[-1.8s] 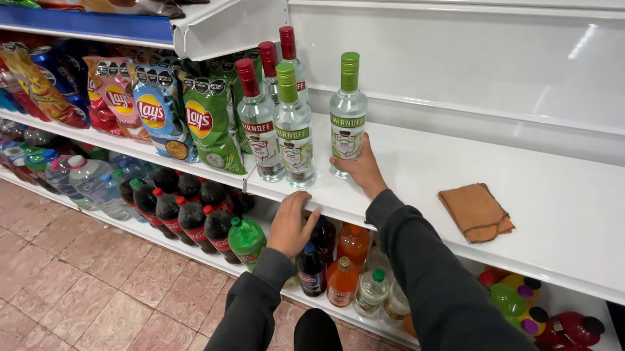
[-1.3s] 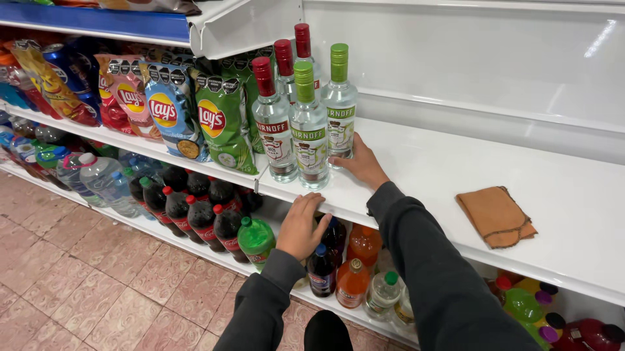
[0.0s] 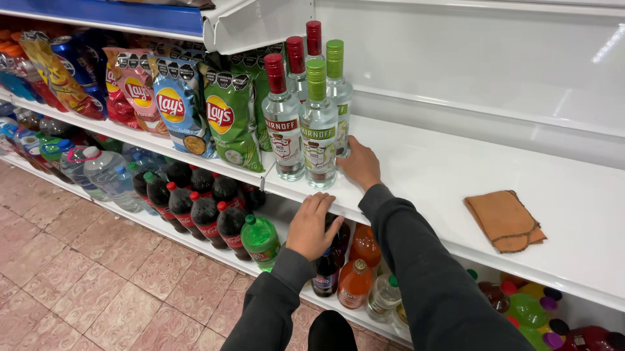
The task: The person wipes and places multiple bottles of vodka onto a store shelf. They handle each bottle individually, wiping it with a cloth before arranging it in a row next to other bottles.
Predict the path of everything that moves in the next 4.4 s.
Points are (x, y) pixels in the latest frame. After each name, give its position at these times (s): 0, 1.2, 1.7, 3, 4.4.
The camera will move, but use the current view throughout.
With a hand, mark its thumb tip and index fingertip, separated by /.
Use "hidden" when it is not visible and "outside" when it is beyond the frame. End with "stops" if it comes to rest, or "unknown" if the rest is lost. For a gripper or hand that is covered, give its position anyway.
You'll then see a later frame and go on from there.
brown cleaning cloth: (504, 220) (504, 220) (507, 251) outside hidden
left hand: (342, 216)/(333, 199) (400, 237)/(391, 216) (508, 260)/(483, 228) outside outside
right hand: (329, 158)/(341, 143) (466, 212)/(469, 194) (533, 261)/(521, 251) outside outside

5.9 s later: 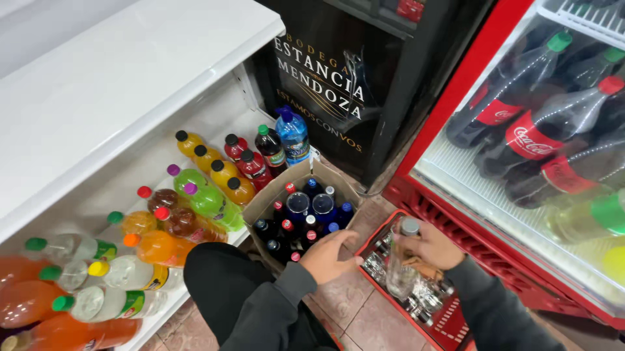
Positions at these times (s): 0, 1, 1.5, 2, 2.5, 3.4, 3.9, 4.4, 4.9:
brown cleaning cloth: (424, 267) outside outside outside outside outside (75, 318) (71, 307) outside
green Sernova vodka bottle: (403, 259) (61, 286) (8, 322) outside outside outside outside outside outside
left hand: (359, 262)/(357, 236) (54, 298)/(60, 256) outside/(4, 279) outside outside outside outside outside outside
right hand: (393, 242)/(392, 239) outside outside outside outside outside (48, 282)/(41, 287) (44, 286)/(33, 292) outside

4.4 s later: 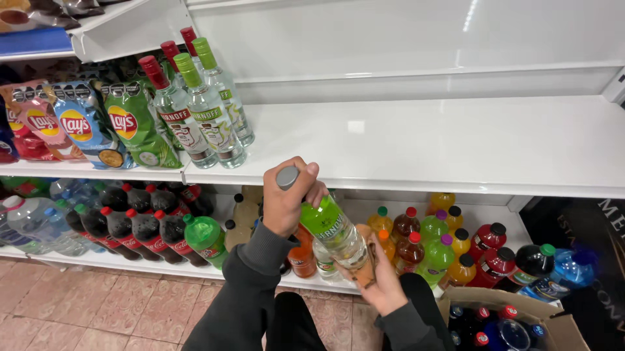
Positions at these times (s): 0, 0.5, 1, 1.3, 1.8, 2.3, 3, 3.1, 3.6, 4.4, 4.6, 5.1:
brown cleaning cloth: (364, 258) (343, 216) (356, 225) (383, 148) (397, 140) stops
green Sernova vodka bottle: (330, 226) (321, 223) (297, 202) (279, 187) (288, 162) (281, 108) (263, 98) (263, 96) (262, 94) (260, 94) (259, 94) (261, 98)
left hand: (316, 165)/(307, 190) (323, 166)/(320, 193) (285, 144)/(287, 172) (270, 124)/(270, 152) (292, 99)/(284, 123) (267, 161)/(256, 149) (270, 182)/(266, 168) (270, 181)/(266, 168) (269, 181)/(266, 168) (269, 182)/(264, 168) (270, 183)/(264, 168) (312, 193)/(309, 178)
right hand: (372, 237)/(355, 231) (349, 228)/(347, 188) (359, 218)/(356, 216) (375, 153)/(383, 134) (294, 212)/(292, 166) (266, 154)/(280, 121) (250, 138)/(265, 111) (252, 141)/(267, 115) (249, 137)/(267, 112) (250, 137)/(269, 115) (251, 138)/(269, 116) (336, 188)/(341, 171)

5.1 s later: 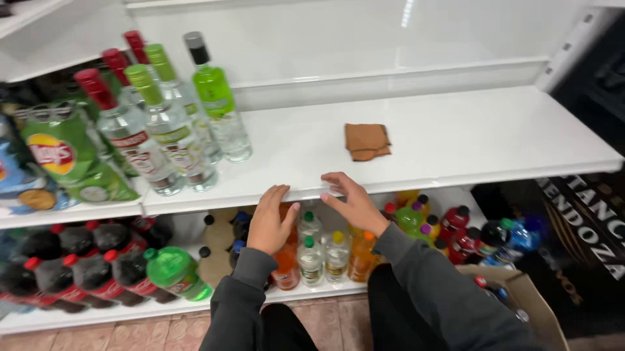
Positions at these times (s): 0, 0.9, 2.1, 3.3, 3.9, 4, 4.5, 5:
brown cleaning cloth: (367, 140) (367, 140) (367, 140) (367, 140) (367, 140) (367, 140) (364, 145) (383, 197)
green Sernova vodka bottle: hidden outside outside (564, 332) (424, 260) (403, 255) (355, 243) (364, 239)
left hand: (297, 206)/(289, 190) outside outside outside/(560, 337) (438, 301)/(433, 255) (421, 295)/(408, 247) (375, 279)/(353, 233) (386, 269)/(367, 230)
right hand: (322, 197)/(323, 178) outside outside (614, 268)/(619, 280) (436, 160)/(435, 138) (403, 156)/(404, 137) (357, 152)/(370, 146) (393, 194)/(376, 166)

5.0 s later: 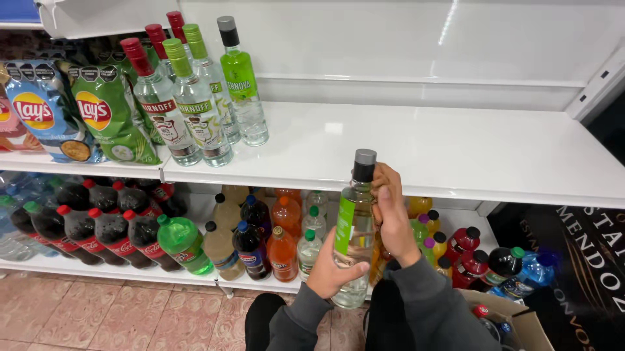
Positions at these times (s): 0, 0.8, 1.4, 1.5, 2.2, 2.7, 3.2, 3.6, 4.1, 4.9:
brown cleaning cloth: (379, 195) (359, 199) (352, 238) (347, 254) (358, 274) (369, 253) (336, 230) (348, 281) (358, 265) (344, 224)
green Sernova vodka bottle: (354, 232) (349, 227) (332, 217) (330, 218) (323, 208) (319, 210) (311, 215) (328, 225) (328, 235) (327, 219)
left hand: (369, 262)/(360, 225) (361, 257)/(339, 218) (318, 240)/(339, 227) (311, 239)/(312, 229) (337, 235)/(332, 206) (323, 203)/(325, 190) (320, 212)/(322, 192) (329, 222)/(338, 195) (331, 174)/(317, 199) (328, 172)/(328, 197)
right hand: (385, 188)/(376, 163) (349, 230)/(354, 193) (350, 265)/(357, 223) (337, 283)/(347, 242) (372, 256)/(356, 231) (365, 266)/(372, 237) (343, 249)/(342, 205) (362, 248)/(330, 251) (360, 238)/(340, 241) (336, 241)/(354, 209)

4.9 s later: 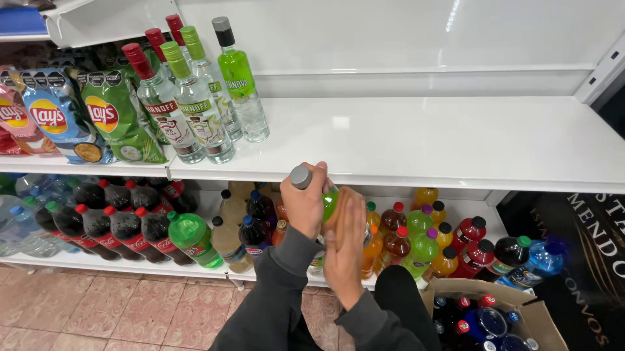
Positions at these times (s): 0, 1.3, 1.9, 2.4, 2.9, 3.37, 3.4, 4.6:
brown cleaning cloth: (341, 214) (355, 152) (370, 149) stops
green Sernova vodka bottle: (323, 210) (284, 178) (281, 146) (271, 114) (255, 108) (253, 109) (253, 109) (240, 104)
left hand: (323, 164)/(323, 188) (277, 123)/(277, 152) (291, 86)/(283, 109) (253, 171)/(245, 158) (260, 187)/(249, 170) stops
right hand: (333, 231)/(351, 200) (367, 141)/(369, 127) (284, 194)/(288, 152) (256, 156)/(268, 120) (243, 149)/(256, 119) (242, 164)/(263, 137) (241, 163)/(262, 138) (236, 159)/(258, 139)

